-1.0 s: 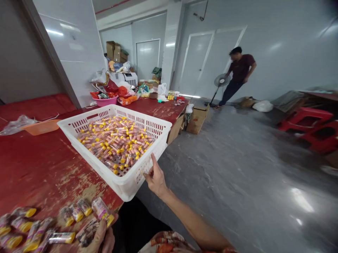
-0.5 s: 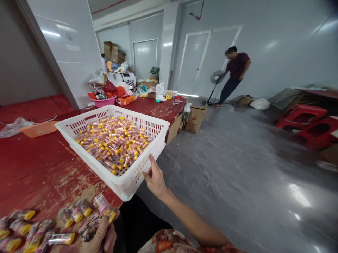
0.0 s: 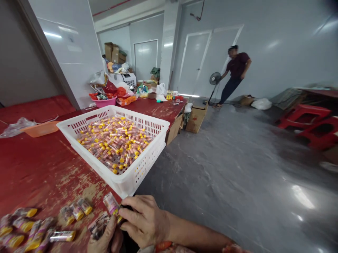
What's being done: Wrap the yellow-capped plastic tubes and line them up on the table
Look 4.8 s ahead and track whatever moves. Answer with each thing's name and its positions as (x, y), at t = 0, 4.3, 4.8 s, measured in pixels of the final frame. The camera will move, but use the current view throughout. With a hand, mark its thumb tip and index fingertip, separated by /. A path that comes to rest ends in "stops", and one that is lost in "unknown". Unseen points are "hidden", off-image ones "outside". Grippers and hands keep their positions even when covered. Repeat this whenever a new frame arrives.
yellow-capped plastic tube: hidden (159, 145) (143, 184)
right hand: (125, 226)/(120, 213) (163, 147)/(161, 147) (146, 181)/(138, 181)

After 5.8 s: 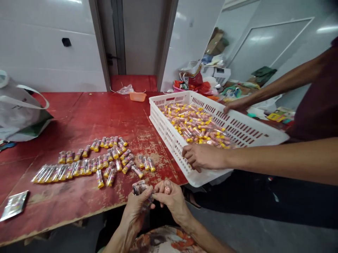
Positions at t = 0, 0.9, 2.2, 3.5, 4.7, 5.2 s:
bundle of printed wrapper sleeves: (140, 188) (143, 183) (96, 179) (125, 178) (122, 179) (137, 177)
yellow-capped plastic tube: (167, 189) (167, 180) (119, 157) (144, 172) (144, 185) (196, 163)
left hand: (153, 186)/(150, 189) (154, 182)/(152, 184) (96, 175)/(95, 172) (132, 172)/(132, 174) (127, 167)/(129, 170) (140, 168)/(136, 170)
right hand: (152, 195)/(159, 195) (155, 185)/(160, 187) (114, 155)/(117, 151) (135, 175)/(141, 178) (143, 187)/(140, 179) (191, 163)/(193, 164)

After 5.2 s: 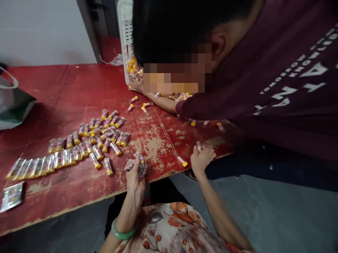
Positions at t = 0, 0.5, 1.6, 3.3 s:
bundle of printed wrapper sleeves: (135, 165) (158, 152) (168, 137) (150, 145)
yellow-capped plastic tube: (199, 147) (179, 149) hidden (197, 147)
left hand: (138, 156)/(134, 158) (164, 147)/(163, 149) (172, 132)/(171, 134) (155, 139)/(155, 141)
right hand: (194, 147)/(196, 148) (180, 149)/(181, 149) (217, 121)/(218, 121) (188, 150)/(189, 147)

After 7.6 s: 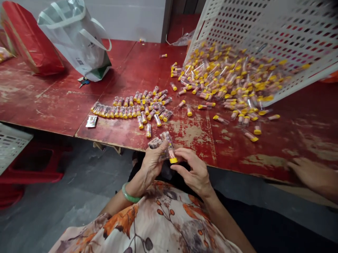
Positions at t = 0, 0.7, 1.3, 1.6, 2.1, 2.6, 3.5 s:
bundle of printed wrapper sleeves: (158, 144) (162, 152) (163, 149) (163, 147) (155, 128) (153, 130) (150, 136)
yellow-capped plastic tube: (171, 153) (174, 150) (175, 147) (175, 145) (165, 132) stops
yellow-capped plastic tube: (189, 110) (189, 110) (189, 110) (189, 110) (187, 108) (181, 137) (177, 146)
left hand: (170, 141)/(168, 141) (176, 150)/(172, 149) (177, 146)/(173, 147) (176, 146)/(172, 146) (162, 124)/(159, 128) (164, 130)/(161, 129) (160, 130)/(157, 130)
right hand: (172, 163)/(175, 155) (180, 160)/(178, 157) (180, 156)/(178, 155) (179, 155)/(177, 155) (186, 110)/(189, 109) (181, 140)/(181, 140) (175, 150)/(175, 143)

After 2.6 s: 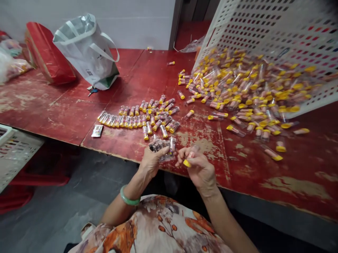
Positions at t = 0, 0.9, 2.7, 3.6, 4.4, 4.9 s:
bundle of printed wrapper sleeves: (159, 146) (156, 152) (150, 164) (162, 164) (165, 165) (159, 155)
yellow-capped plastic tube: (190, 158) (186, 170) (166, 177) (173, 161) (176, 159) (167, 149)
left hand: (171, 148)/(167, 145) (166, 147)/(164, 145) (163, 162)/(160, 157) (177, 166)/(171, 161) (180, 165)/(175, 163) (170, 154)/(166, 153)
right hand: (190, 159)/(190, 159) (183, 170)/(183, 164) unknown

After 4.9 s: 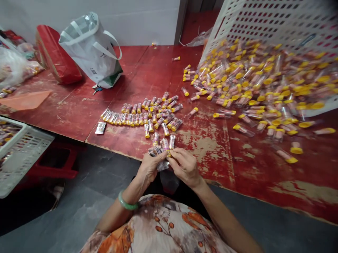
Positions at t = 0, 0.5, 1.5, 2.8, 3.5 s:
bundle of printed wrapper sleeves: (157, 153) (142, 134) (158, 150) (158, 153) (160, 154)
yellow-capped plastic tube: (166, 147) (153, 140) stops
yellow-capped plastic tube: (194, 111) (190, 114) (184, 157) (179, 166) (176, 165)
left hand: (168, 152)/(165, 151) (147, 124)/(148, 130) (170, 154)/(168, 154) (170, 153)/(169, 156) (172, 153)/(171, 155)
right hand: (171, 158)/(167, 154) (195, 116)/(191, 114) (170, 156)/(175, 155) (184, 171)/(182, 163) (185, 172)/(181, 165)

